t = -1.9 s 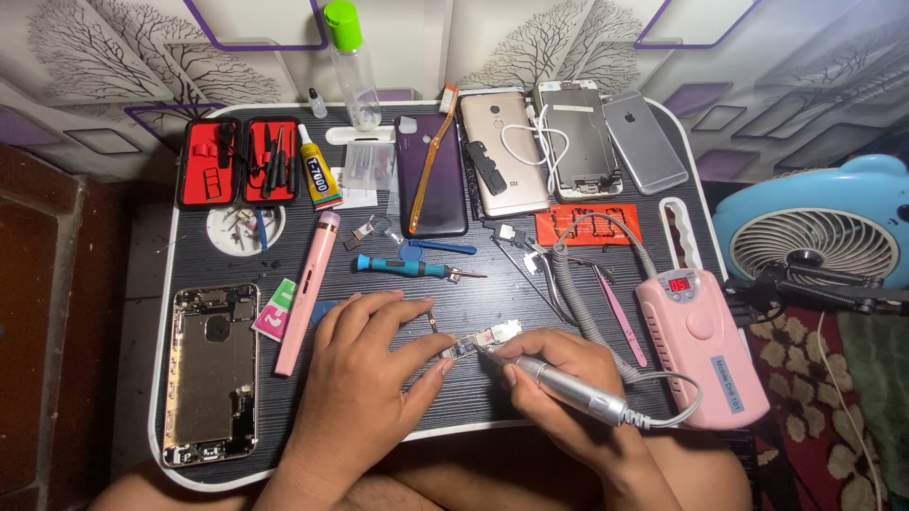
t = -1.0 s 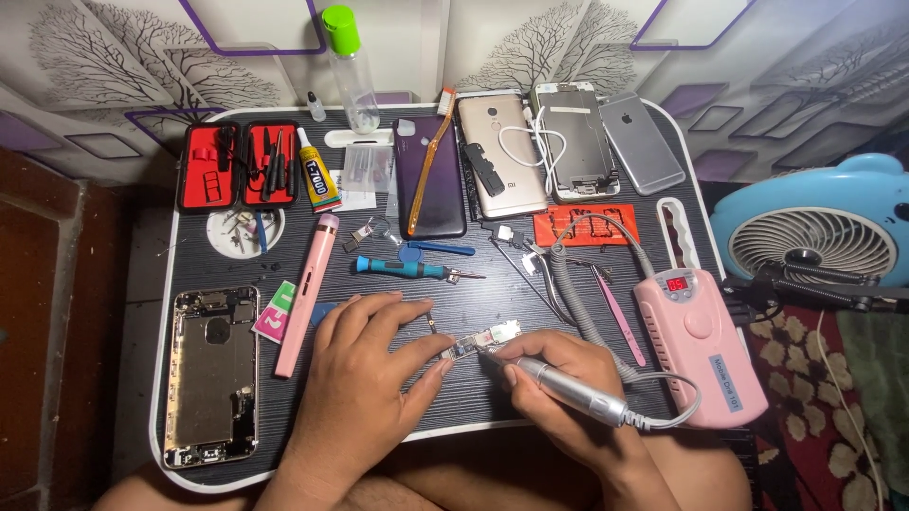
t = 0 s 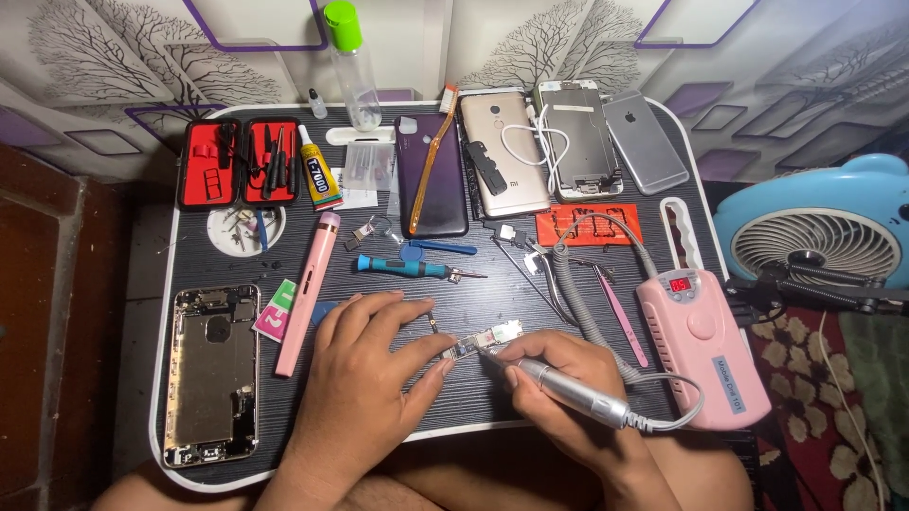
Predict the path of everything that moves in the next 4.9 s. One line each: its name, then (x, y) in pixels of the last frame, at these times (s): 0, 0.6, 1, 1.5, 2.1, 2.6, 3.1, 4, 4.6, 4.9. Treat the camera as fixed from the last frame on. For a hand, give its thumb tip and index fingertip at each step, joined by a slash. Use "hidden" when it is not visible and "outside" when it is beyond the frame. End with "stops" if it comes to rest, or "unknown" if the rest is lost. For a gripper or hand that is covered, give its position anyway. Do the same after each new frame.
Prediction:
left hand: (446, 363)/(450, 339) (446, 364)/(450, 339) (447, 364)/(450, 339) (447, 364)/(451, 341) (446, 364)/(450, 339) (446, 362)/(450, 338) (446, 363)/(450, 338) (448, 360)/(437, 306) (447, 363)/(436, 322) (447, 362)/(435, 326)

